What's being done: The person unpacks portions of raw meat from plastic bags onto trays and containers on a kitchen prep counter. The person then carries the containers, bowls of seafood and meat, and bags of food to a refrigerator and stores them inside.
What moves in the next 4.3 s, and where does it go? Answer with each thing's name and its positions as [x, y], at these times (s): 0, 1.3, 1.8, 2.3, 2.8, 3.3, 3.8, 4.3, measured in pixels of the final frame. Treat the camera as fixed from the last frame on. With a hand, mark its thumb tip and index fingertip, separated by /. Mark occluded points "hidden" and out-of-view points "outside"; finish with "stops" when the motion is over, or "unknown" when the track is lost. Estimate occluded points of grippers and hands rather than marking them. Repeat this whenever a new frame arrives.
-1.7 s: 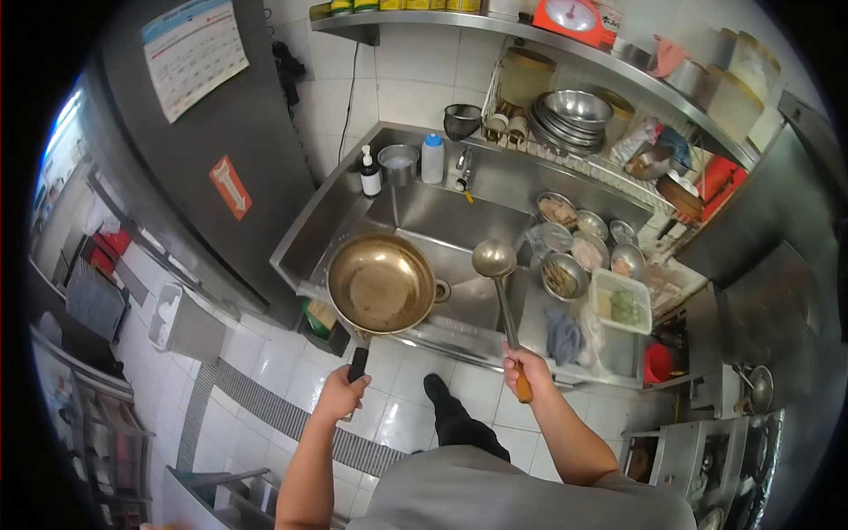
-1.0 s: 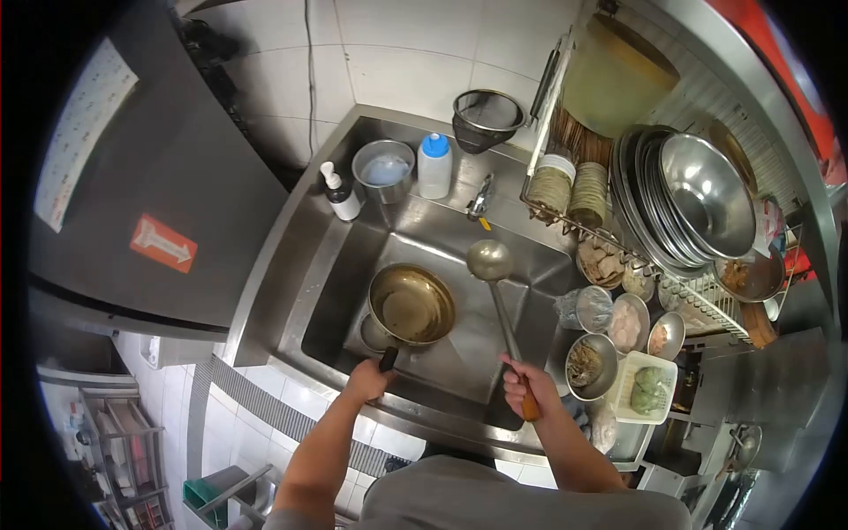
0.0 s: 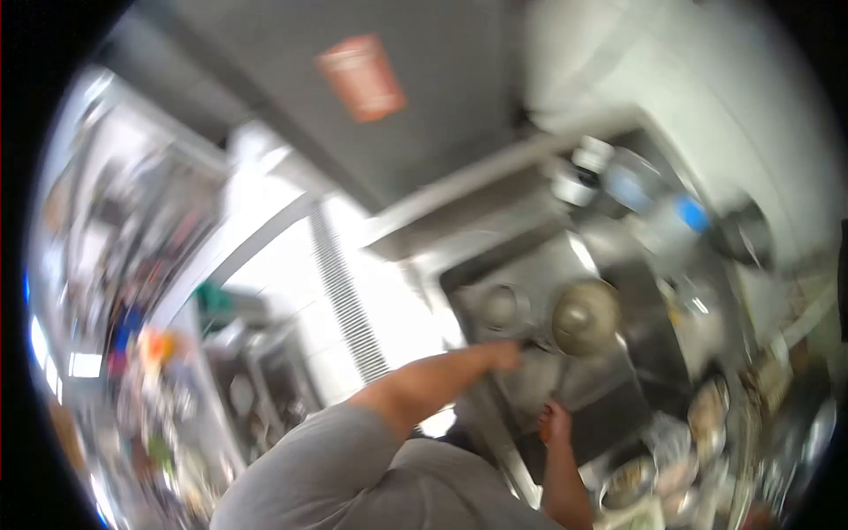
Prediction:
steel pot of brown mushrooms: hidden [224, 489] [211, 493] [147, 401] [140, 316] [146, 293] [135, 294] [138, 316]
left hand: [520, 365]/[512, 358] [228, 498]/[233, 498] [213, 503]/[218, 503] [146, 415]/[146, 415] [138, 330]/[137, 331] [146, 304]/[145, 304] [135, 303]/[135, 303] [139, 319]/[138, 317]
right hand: [550, 395]/[550, 398] [345, 331]/[345, 318] [288, 244]/[287, 239] [241, 215]/[239, 213] [236, 192]/[237, 191] [174, 239]/[174, 240] [207, 192]/[209, 191] [164, 245]/[164, 245]

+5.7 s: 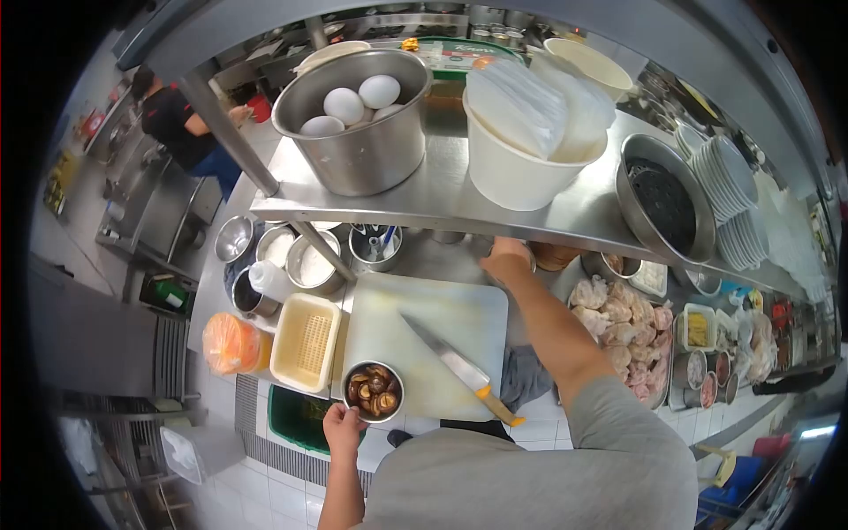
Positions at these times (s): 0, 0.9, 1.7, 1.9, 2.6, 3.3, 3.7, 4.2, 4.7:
steel pot of brown mushrooms: [374, 391] [372, 391] [373, 389] [376, 384] [476, 273] [494, 211] stops
steel pot of tofu triangles: hidden [497, 245] [430, 250] stops
left hand: [355, 405]/[352, 410] [354, 404]/[352, 409] [355, 404]/[355, 412] [357, 399]/[357, 409] [434, 313]/[424, 307] [383, 407]/[380, 401] [394, 404]/[392, 398] [388, 405]/[385, 398] [385, 404]/[383, 400]
right hand: [485, 262]/[496, 238] [513, 274]/[509, 260] [461, 266]/[455, 254] [452, 268]/[447, 255] [511, 265]/[513, 273] [510, 218]/[511, 220] [514, 177]/[520, 172] [490, 168]/[488, 168] [511, 152]/[518, 147]

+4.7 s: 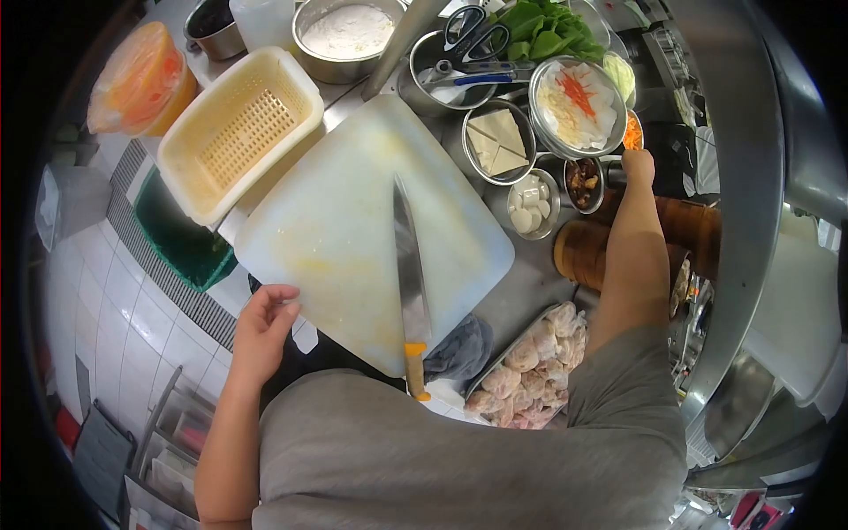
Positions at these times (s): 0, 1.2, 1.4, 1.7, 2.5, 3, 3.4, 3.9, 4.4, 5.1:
small steel cup of chopped greens: [617, 172] [648, 172] [630, 168] hidden hidden hidden hidden hidden hidden hidden
tall brown bamboo steamer stack: [603, 260] [603, 260] [603, 260] [603, 260] [599, 267] [588, 267] [597, 265] stops
cream perforated plastic basket: [241, 134] [241, 134] [241, 134] [241, 134] [241, 134] [241, 134] [241, 134] [241, 134] [246, 121] [257, 141]
left hand: [295, 305]/[293, 292] [292, 286]/[291, 276] [292, 287]/[291, 277] [293, 290]/[293, 279] [302, 294]/[300, 283] [301, 294]/[297, 283] [267, 298]/[266, 287] [257, 281]/[254, 272] [197, 157]/[167, 144] [187, 172]/[198, 150]
right hand: [630, 150]/[635, 151] [664, 139]/[663, 142] [645, 137]/[647, 138] [612, 142]/[617, 141] [668, 296]/[663, 272] [660, 300]/[657, 278] [653, 280]/[647, 267] [649, 275]/[644, 262] [521, 372]/[525, 364] [475, 438]/[485, 431]

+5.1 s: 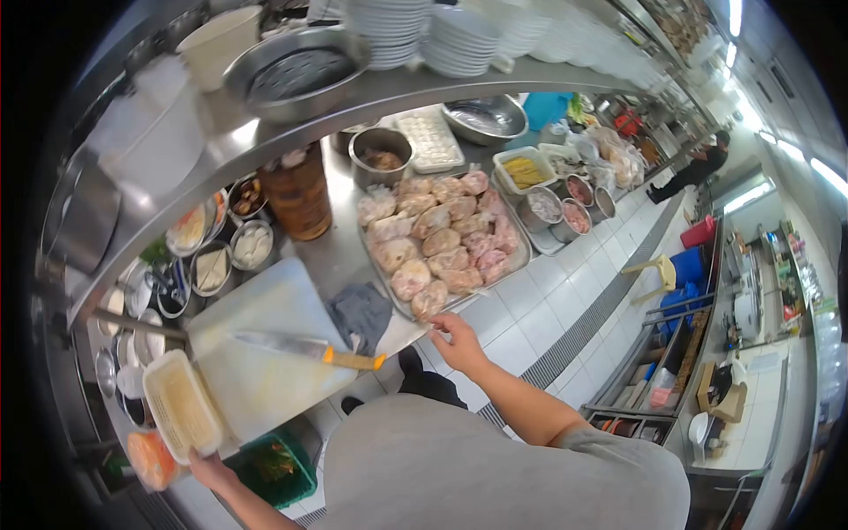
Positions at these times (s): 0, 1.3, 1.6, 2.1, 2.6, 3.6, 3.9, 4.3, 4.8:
cream perforated plastic basket: [184, 404] hidden hidden hidden hidden [226, 390] stops
clear plastic bag: [580, 146] [580, 146] [580, 146] [580, 146] [580, 146] [618, 198] [579, 276] [533, 335] [437, 356]
left hand: [190, 443]/[189, 437] [366, 282]/[328, 289] [499, 239]/[495, 218] [599, 193]/[597, 181] [592, 152]/[582, 139] [631, 194]/[631, 196] [586, 285]/[571, 280] [527, 345]/[520, 346] [434, 358]/[412, 357]
right hand: [433, 331]/[432, 319] [567, 300]/[567, 293] [603, 299]/[603, 294] [619, 309]/[619, 307] [637, 313]/[637, 314] [613, 202]/[602, 192] [577, 256]/[572, 260] [538, 316]/[533, 319] [423, 343]/[419, 340]

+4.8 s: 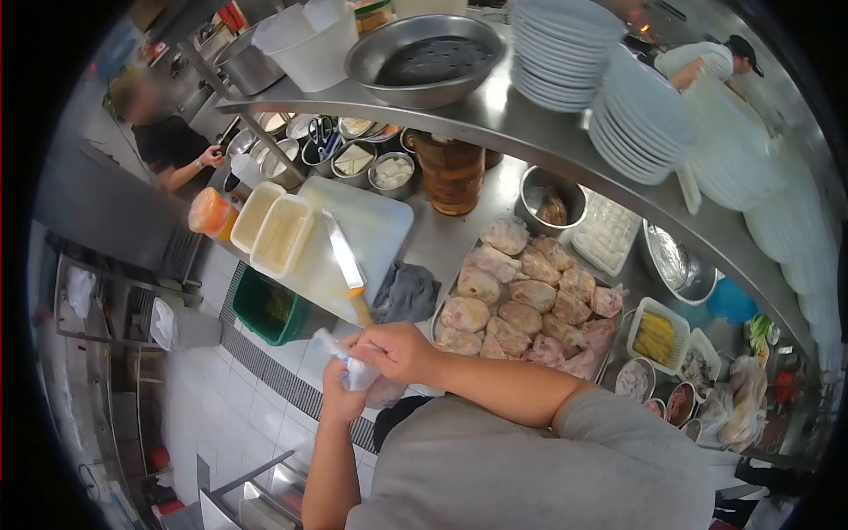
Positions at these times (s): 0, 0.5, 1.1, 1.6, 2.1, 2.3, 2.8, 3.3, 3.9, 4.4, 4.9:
clear plastic bag: [364, 370] [319, 309] [365, 279] [377, 276] [384, 291] [379, 284] [355, 257] [325, 248] [389, 259] [313, 248] [298, 211]
wrapped raw meat portion: hidden hidden hidden [404, 235] [410, 240] [406, 234] [442, 223] [274, 237] [277, 247] [267, 254] [267, 254]
wrapped raw meat portion: hidden hidden [377, 277] [387, 281] [379, 271] [376, 267] [368, 257] [276, 231] [278, 243] [280, 253] [280, 253]
wrapped raw meat portion: hidden hidden hidden hidden hidden hidden [387, 268] [387, 268] [362, 261] [339, 254] [283, 215]
left hand: [378, 372]/[369, 353] [314, 308]/[315, 292] [325, 311]/[325, 295] [366, 287]/[371, 264] [377, 293]/[378, 261] [373, 286]/[373, 257] [337, 242]/[350, 235] [259, 229]/[258, 219] [279, 262]/[278, 234] [323, 254]/[333, 230] [277, 277]/[278, 230]
right hand: [358, 349]/[364, 346] [328, 266]/[334, 267] [418, 265]/[439, 264] [389, 280]/[408, 243] [413, 267]/[424, 251] [406, 234]/[421, 216] [441, 212]/[462, 209] [278, 233]/[286, 223] [401, 264]/[419, 259] [329, 255]/[350, 236] [272, 218]/[285, 198]

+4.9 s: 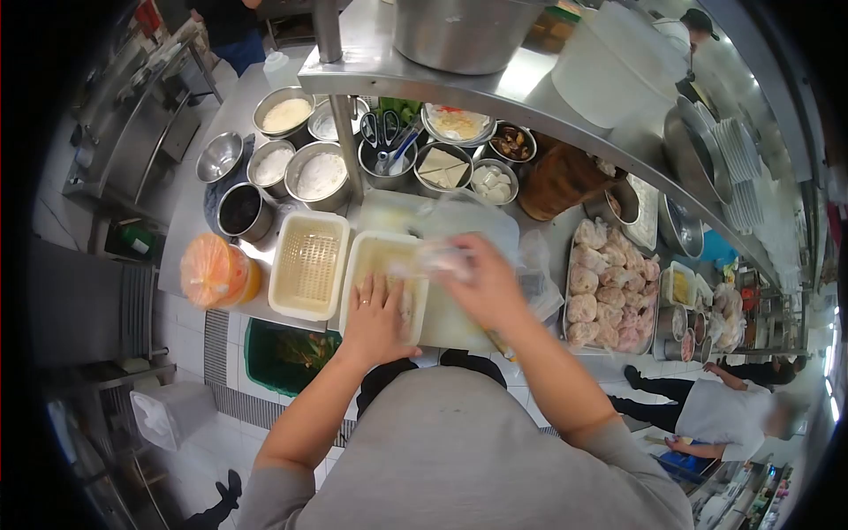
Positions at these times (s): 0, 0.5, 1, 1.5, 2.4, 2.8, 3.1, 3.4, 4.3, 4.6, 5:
cream perforated plastic basket: [386, 285] [386, 285] [386, 285] [386, 285] [389, 292] [379, 292] [378, 293] [397, 291] [407, 303] [418, 298] [463, 291]
large knife with yellow handle: [441, 277] [441, 277] [441, 277] [441, 277] [459, 286] [473, 298] stops
clear plastic bag: [510, 258] [515, 262] [528, 277] [319, 326] hidden hidden hidden hidden hidden hidden hidden
wrapped raw meat portion: [447, 261] [396, 274] [394, 276] [394, 276] [392, 277] [383, 275] [379, 277] [410, 291] hidden hidden hidden
wrapped tan meat portions: [582, 307] [582, 307] [582, 307] [582, 307] [582, 307] [582, 307] [589, 304] [598, 283] [408, 288] [430, 287] [446, 268]
left hand: [417, 338]/[396, 278] [405, 306]/[381, 268] [495, 270]/[503, 261] [327, 336]/[312, 309] [403, 331]/[383, 300] [401, 303]/[378, 286] [398, 300]/[375, 278] [403, 313]/[396, 284] [401, 326]/[411, 306] [406, 318]/[418, 280] [477, 279]/[498, 250]
right hand: [447, 271]/[457, 239] [473, 281]/[489, 254] [525, 300]/[531, 288] [431, 303]/[421, 277] [483, 305]/[482, 279] [593, 314]/[607, 298] [589, 310]/[603, 292] [611, 280]/[604, 264] [415, 310]/[420, 283] [430, 319]/[432, 281] [580, 284]/[600, 251]

